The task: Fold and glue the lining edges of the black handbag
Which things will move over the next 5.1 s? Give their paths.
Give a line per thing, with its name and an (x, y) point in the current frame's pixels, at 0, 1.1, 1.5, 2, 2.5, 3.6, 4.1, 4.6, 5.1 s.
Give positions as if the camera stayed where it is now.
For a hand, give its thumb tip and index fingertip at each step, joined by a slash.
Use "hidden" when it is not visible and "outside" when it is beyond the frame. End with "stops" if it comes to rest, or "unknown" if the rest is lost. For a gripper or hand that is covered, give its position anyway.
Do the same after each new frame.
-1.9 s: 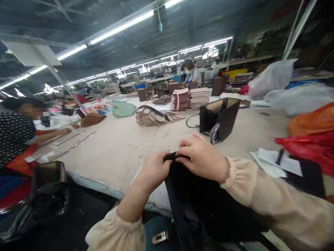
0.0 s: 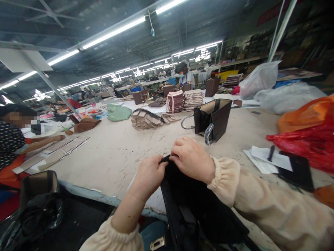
black handbag with black lining: (198, 212) (201, 211) (199, 209) (198, 209) (198, 209) (200, 200) (201, 196) (198, 189) (198, 193)
left hand: (165, 163)/(166, 168) (166, 163)/(167, 169) (168, 163)/(169, 168) (167, 162)/(169, 168) (168, 160)/(169, 169) (166, 161)/(167, 165) (166, 158)/(163, 164) (165, 163)/(163, 168) (164, 170)/(160, 176)
right hand: (171, 157)/(175, 158) (174, 159)/(174, 164) (172, 158)/(175, 159) (172, 157)/(175, 158) (172, 156)/(175, 157) (177, 157)/(174, 152) (180, 160)/(172, 147) (232, 172)/(216, 156) (206, 170)/(194, 164)

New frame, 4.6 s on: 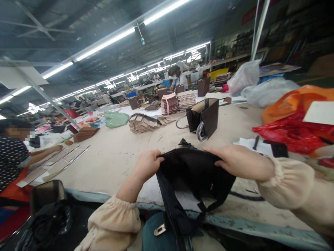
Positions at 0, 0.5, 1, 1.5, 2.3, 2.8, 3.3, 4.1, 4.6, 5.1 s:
left hand: (162, 159)/(160, 164) (161, 166)/(159, 171) (164, 163)/(161, 169) (165, 165)/(160, 169) (170, 163)/(164, 166) (169, 161)/(167, 168) (170, 165)/(170, 166) (170, 161)/(169, 168) stops
right hand: (219, 160)/(205, 149) (197, 162)/(186, 157) (178, 176)/(176, 165) (173, 170)/(174, 166) (173, 163)/(171, 164) (176, 163)/(177, 160) (173, 158)/(169, 158) (172, 156)/(170, 158) (172, 156)/(172, 156) (177, 156)/(177, 143)

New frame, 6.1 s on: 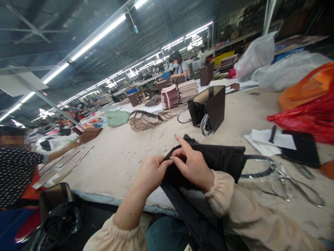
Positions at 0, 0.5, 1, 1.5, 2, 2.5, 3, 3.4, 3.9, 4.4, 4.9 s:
left hand: (171, 161)/(167, 171) (170, 160)/(167, 170) (170, 160)/(168, 169) (170, 157)/(170, 164) (168, 157)/(167, 167) (167, 157)/(165, 167) (165, 159)/(163, 168) (165, 160)/(166, 167) (163, 165)/(169, 162) (164, 161)/(169, 162) (166, 161)/(169, 163)
right hand: (175, 157)/(175, 137) (177, 156)/(172, 140) (174, 153)/(169, 144) (174, 153)/(168, 144) (174, 152)/(168, 143) (172, 152)/(168, 150) (172, 153)/(168, 151) (171, 158)/(163, 148) (171, 159)/(161, 151) (168, 155)/(160, 152) (171, 156)/(160, 150)

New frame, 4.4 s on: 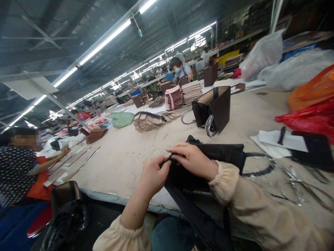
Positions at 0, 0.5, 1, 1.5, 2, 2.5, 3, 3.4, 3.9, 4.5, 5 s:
black handbag with black lining: (200, 184) (201, 184) (201, 185) (201, 185) (201, 185) (201, 185) (201, 184) (202, 185) (186, 177) (187, 184) (194, 201)
left hand: (169, 162)/(174, 163) (172, 162)/(174, 164) (169, 162)/(172, 166) (169, 163)/(172, 164) (169, 161)/(171, 165) (172, 162)/(172, 164) (171, 163)/(173, 163) (171, 161)/(172, 163) (173, 162)/(173, 163) (169, 172)/(168, 174) (157, 175)/(157, 183)
right hand: (173, 156)/(166, 152) (176, 156)/(166, 151) (175, 159)/(166, 151) (175, 159)/(166, 151) (174, 157)/(166, 151) (174, 156)/(166, 151) (175, 158)/(166, 151) (175, 158)/(165, 151) (177, 161)/(171, 152) (175, 169)/(167, 158) (167, 170)/(156, 157)

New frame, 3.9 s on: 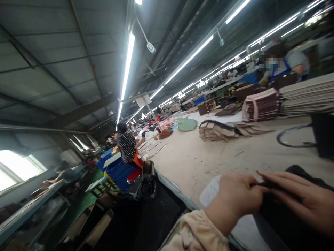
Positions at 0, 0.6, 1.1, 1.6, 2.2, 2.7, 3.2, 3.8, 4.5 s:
black handbag with black lining: (292, 222) (297, 232) outside outside outside outside outside (315, 250) (317, 248)
left hand: (268, 189)/(265, 191) (260, 198)/(255, 200) (241, 192)/(238, 200) (243, 191)/(239, 199) (245, 191)/(242, 199) (248, 193)/(244, 196) (248, 191)/(241, 196) stops
right hand: (274, 191)/(261, 175) (271, 199)/(256, 180) (259, 194)/(243, 172) (258, 192)/(243, 171) (256, 189)/(243, 171) (265, 195)/(251, 171) (263, 218)/(263, 207) (259, 211)/(257, 205) (262, 210)/(260, 197)

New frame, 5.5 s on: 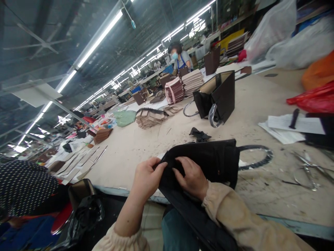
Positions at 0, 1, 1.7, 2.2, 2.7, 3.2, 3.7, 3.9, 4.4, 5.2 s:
black handbag with black lining: (198, 177) (197, 177) (198, 176) (199, 175) (200, 176) (199, 185) (197, 184) (196, 186) (198, 184) (199, 186)
right hand: (178, 170)/(175, 161) (177, 169)/(174, 165) (176, 172)/(171, 170) (176, 172)/(171, 170) (175, 173)/(170, 170) (175, 160)/(169, 155) (169, 154)/(169, 155) (169, 155)/(170, 156) (169, 155)/(169, 155) (166, 158)/(167, 159)

